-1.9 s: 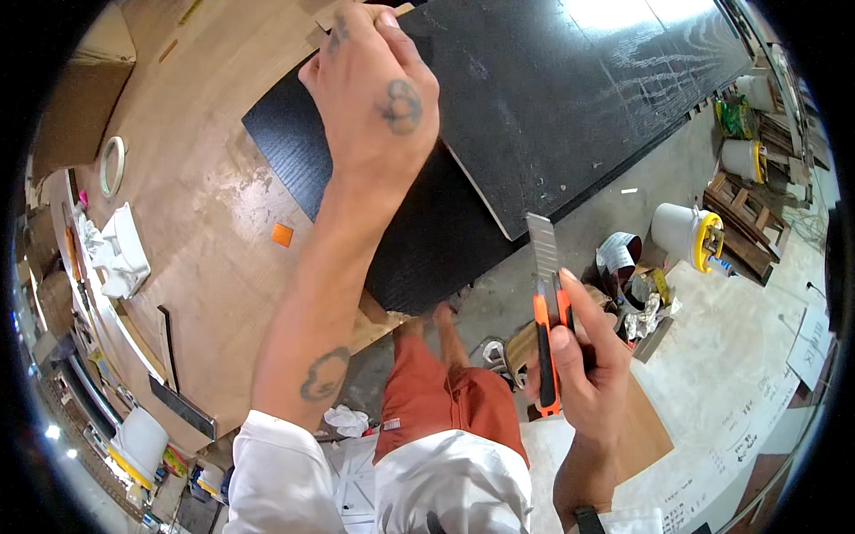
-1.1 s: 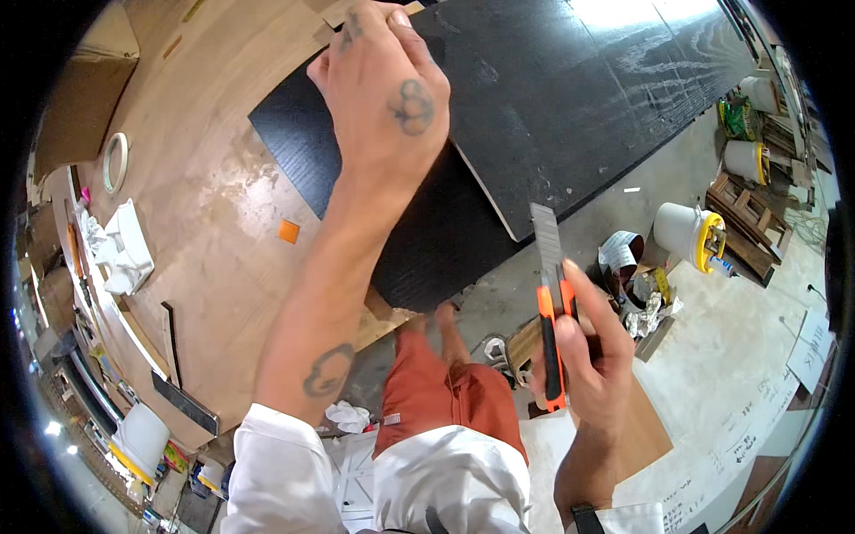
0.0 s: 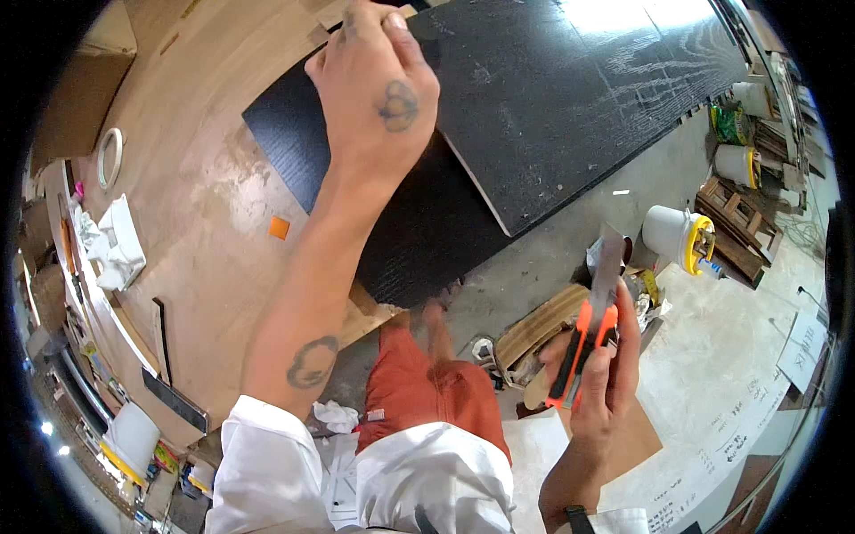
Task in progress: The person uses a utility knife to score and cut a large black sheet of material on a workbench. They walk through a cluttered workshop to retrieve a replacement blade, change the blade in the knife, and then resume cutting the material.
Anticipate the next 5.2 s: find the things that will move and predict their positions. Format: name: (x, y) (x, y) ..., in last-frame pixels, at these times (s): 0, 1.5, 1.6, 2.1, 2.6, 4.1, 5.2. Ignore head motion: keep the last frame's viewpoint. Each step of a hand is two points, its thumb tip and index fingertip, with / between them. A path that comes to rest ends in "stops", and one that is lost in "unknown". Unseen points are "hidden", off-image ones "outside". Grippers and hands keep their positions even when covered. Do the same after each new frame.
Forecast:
orange and black utility knife: (585, 340) (557, 307) (546, 285) (547, 295) (550, 337) (574, 297) (591, 307)
silver snap-off blade: (609, 262) (533, 240) (517, 219) (522, 228) (547, 250) (565, 235) (599, 221)
left hand: (402, 18)/(395, 22) (403, 29)/(404, 29) (401, 30)/(405, 32) (399, 36)/(402, 30) (436, 25)/(411, 25) (408, 25)/(407, 24) (427, 32)/(419, 9)
right hand: (600, 348)/(612, 288) (549, 330)/(562, 275) (541, 316)/(557, 258) (538, 324)/(561, 264) (587, 330)/(556, 287) (561, 310)/(586, 255) (603, 312)/(583, 265)

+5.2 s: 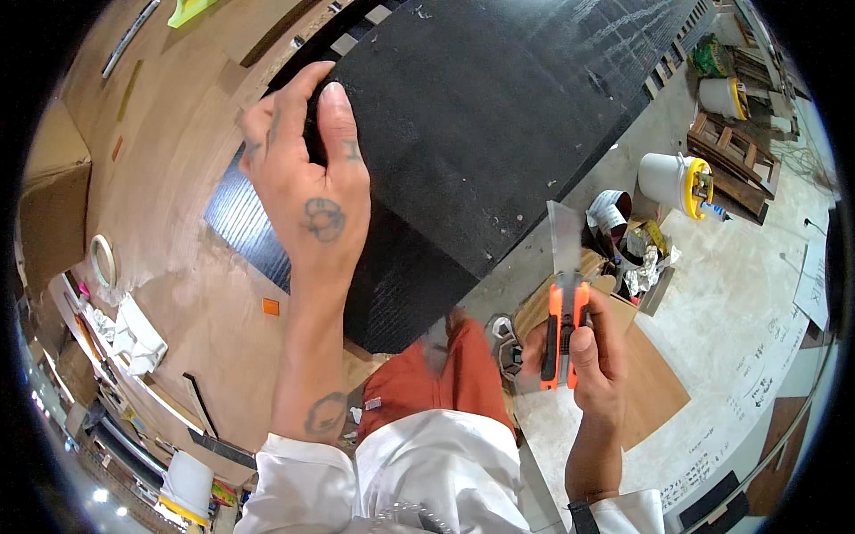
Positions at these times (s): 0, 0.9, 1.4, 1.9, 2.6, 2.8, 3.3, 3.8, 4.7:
orange and black utility knife: (565, 324) (547, 317) (541, 321) (536, 306) (537, 305) (541, 313) (541, 312) (534, 312) (524, 323)
silver snap-off blade: (565, 236) (517, 232) (514, 238) (503, 211) (510, 212) (516, 224) (521, 224) (516, 216) (515, 234)
left hand: (338, 98)/(324, 70) (372, 60)/(337, 52) (356, 60)/(337, 60) (349, 55)/(335, 67) (337, 58)/(328, 68) (336, 53)/(326, 64) (340, 58)/(334, 67) (337, 62)/(329, 70) (334, 64)/(329, 72)
right hand: (575, 333)/(557, 279) (544, 328)/(541, 260) (539, 331)/(538, 261) (532, 321)/(528, 250) (531, 317)/(530, 245) (532, 322)/(532, 250) (531, 324)/(538, 249) (518, 318)/(527, 244) (513, 327)/(532, 250)

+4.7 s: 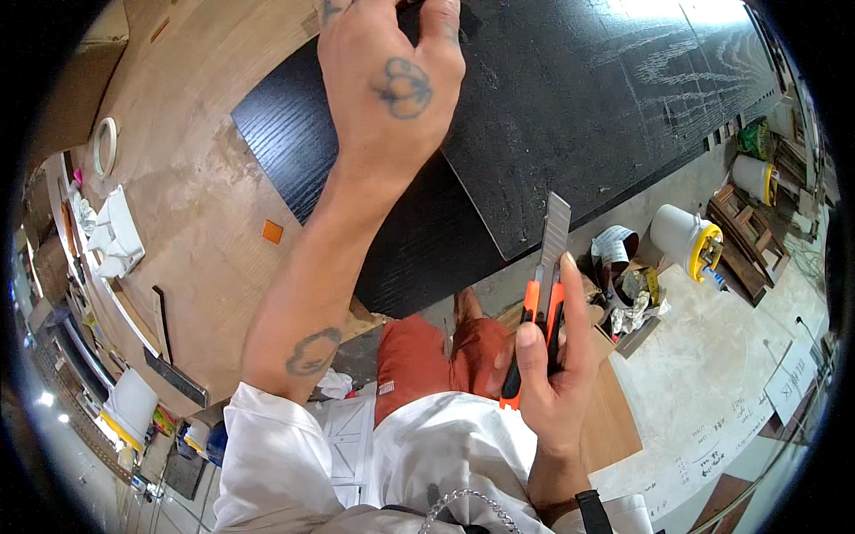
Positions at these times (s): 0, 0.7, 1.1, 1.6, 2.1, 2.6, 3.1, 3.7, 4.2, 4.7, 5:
orange and black utility knife: (540, 320) (555, 311) (584, 292) (588, 277) (595, 311) (581, 298) (573, 298) (562, 301) (592, 336) (571, 364) (407, 433)
silver snap-off blade: (556, 227) (570, 208) (571, 206) (553, 207) (590, 211) (560, 212) (549, 217) (541, 223) (643, 243) (605, 291) (321, 413)
left hand: outside/(430, 1) outside outside outside outside outside outside outside outside (456, 306)/(439, 300) (366, 437)/(380, 415)
right hand: (528, 321)/(567, 249) (551, 320)/(589, 253) (562, 310)/(594, 255) (577, 302)/(579, 253) (601, 312)/(593, 249) (613, 275)/(564, 251) (565, 316)/(576, 257) (551, 324)/(569, 267) (584, 340)/(589, 276) (580, 349)/(572, 296) (358, 441)/(348, 402)

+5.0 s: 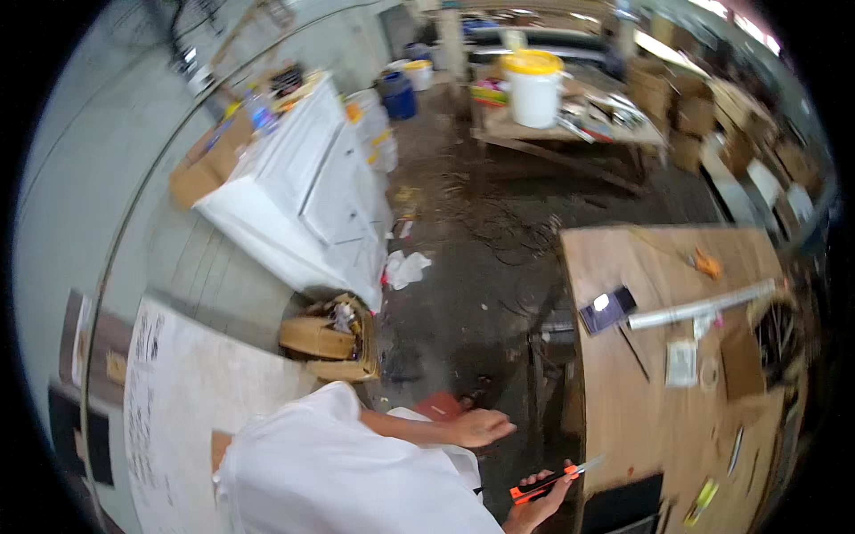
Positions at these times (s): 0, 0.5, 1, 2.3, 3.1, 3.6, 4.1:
orange and black utility knife: (542, 485) (475, 296) (435, 182) (366, 91) (349, 101) (352, 104) (371, 103)
silver snap-off blade: (590, 463) (486, 249) (434, 163) (372, 77) (349, 104) (349, 113) (250, 166)
left hand: (511, 430)/(502, 433) (450, 298)/(457, 304) (424, 206)/(433, 208) (367, 90)/(370, 98) (346, 105)/(356, 112) (346, 116)/(353, 119) (255, 165)/(258, 171)
right hand: (574, 476)/(571, 463) (481, 275)/(477, 274) (432, 177)/(433, 174) (370, 81)/(360, 97) (350, 91)/(344, 101) (353, 92)/(348, 100) (369, 92)/(364, 101)

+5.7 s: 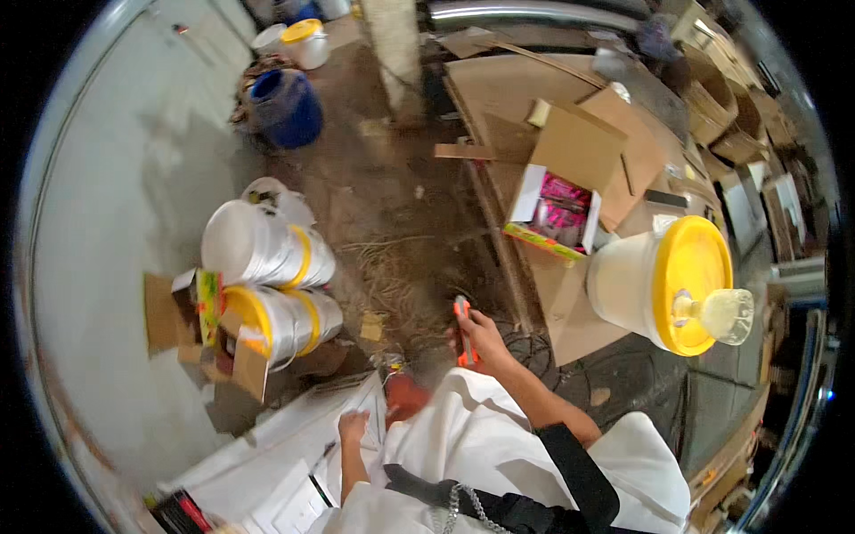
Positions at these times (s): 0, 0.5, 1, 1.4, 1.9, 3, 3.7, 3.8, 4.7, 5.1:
orange and black utility knife: (464, 332) (398, 220) (350, 151) (330, 121) (352, 134) (343, 29) outside outside outside outside
left hand: (368, 409)/(367, 420) (330, 323)/(330, 333) (273, 274)/(272, 278) (270, 314)/(270, 318) (316, 380)/(311, 385) (272, 165)/(275, 173) (295, 88)/(295, 94) (296, 61)/(297, 69) outside outside
right hand: (466, 315)/(460, 314) (392, 204)/(392, 211) (337, 142)/(343, 150) (312, 118)/(320, 130) (339, 124)/(345, 129) (335, 26)/(339, 29) outside outside outside outside

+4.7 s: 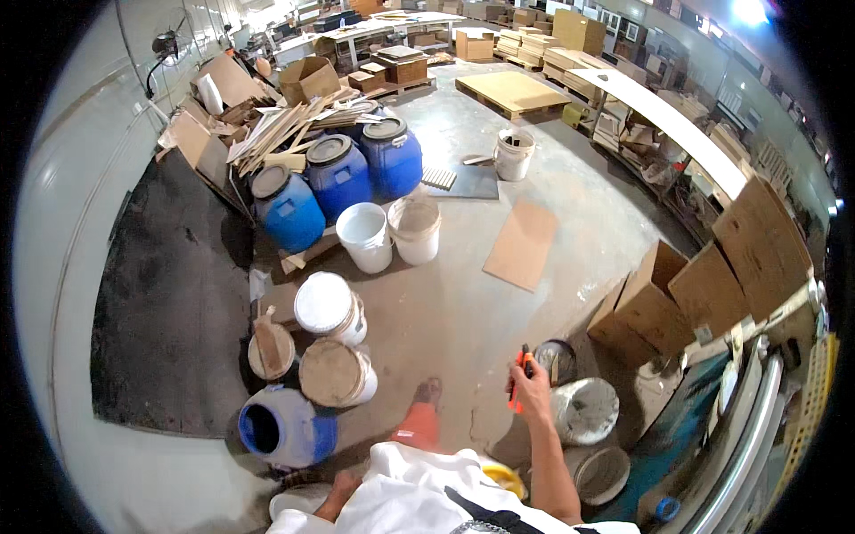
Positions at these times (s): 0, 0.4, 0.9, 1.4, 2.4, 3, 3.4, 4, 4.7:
orange and black utility knife: (520, 378) (540, 347) (532, 196) (511, 132) (440, 55) (456, 53) (464, 52) (453, 44) (443, 37)
left hand: (363, 472)/(359, 481) (392, 285)/(390, 291) (435, 211)/(432, 219) (425, 130)/(423, 137) (404, 100)/(403, 101) (404, 71)/(402, 73) (422, 64)/(420, 66) (430, 44)/(428, 47) (420, 38)/(420, 40)
right hand: (513, 364)/(511, 367) (528, 334)/(527, 342) (526, 192)/(527, 197) (502, 129)/(505, 133) (435, 54)/(436, 56) (455, 75)/(456, 75) (460, 53)/(462, 53) (468, 58)/(468, 57) (440, 36)/(442, 38)

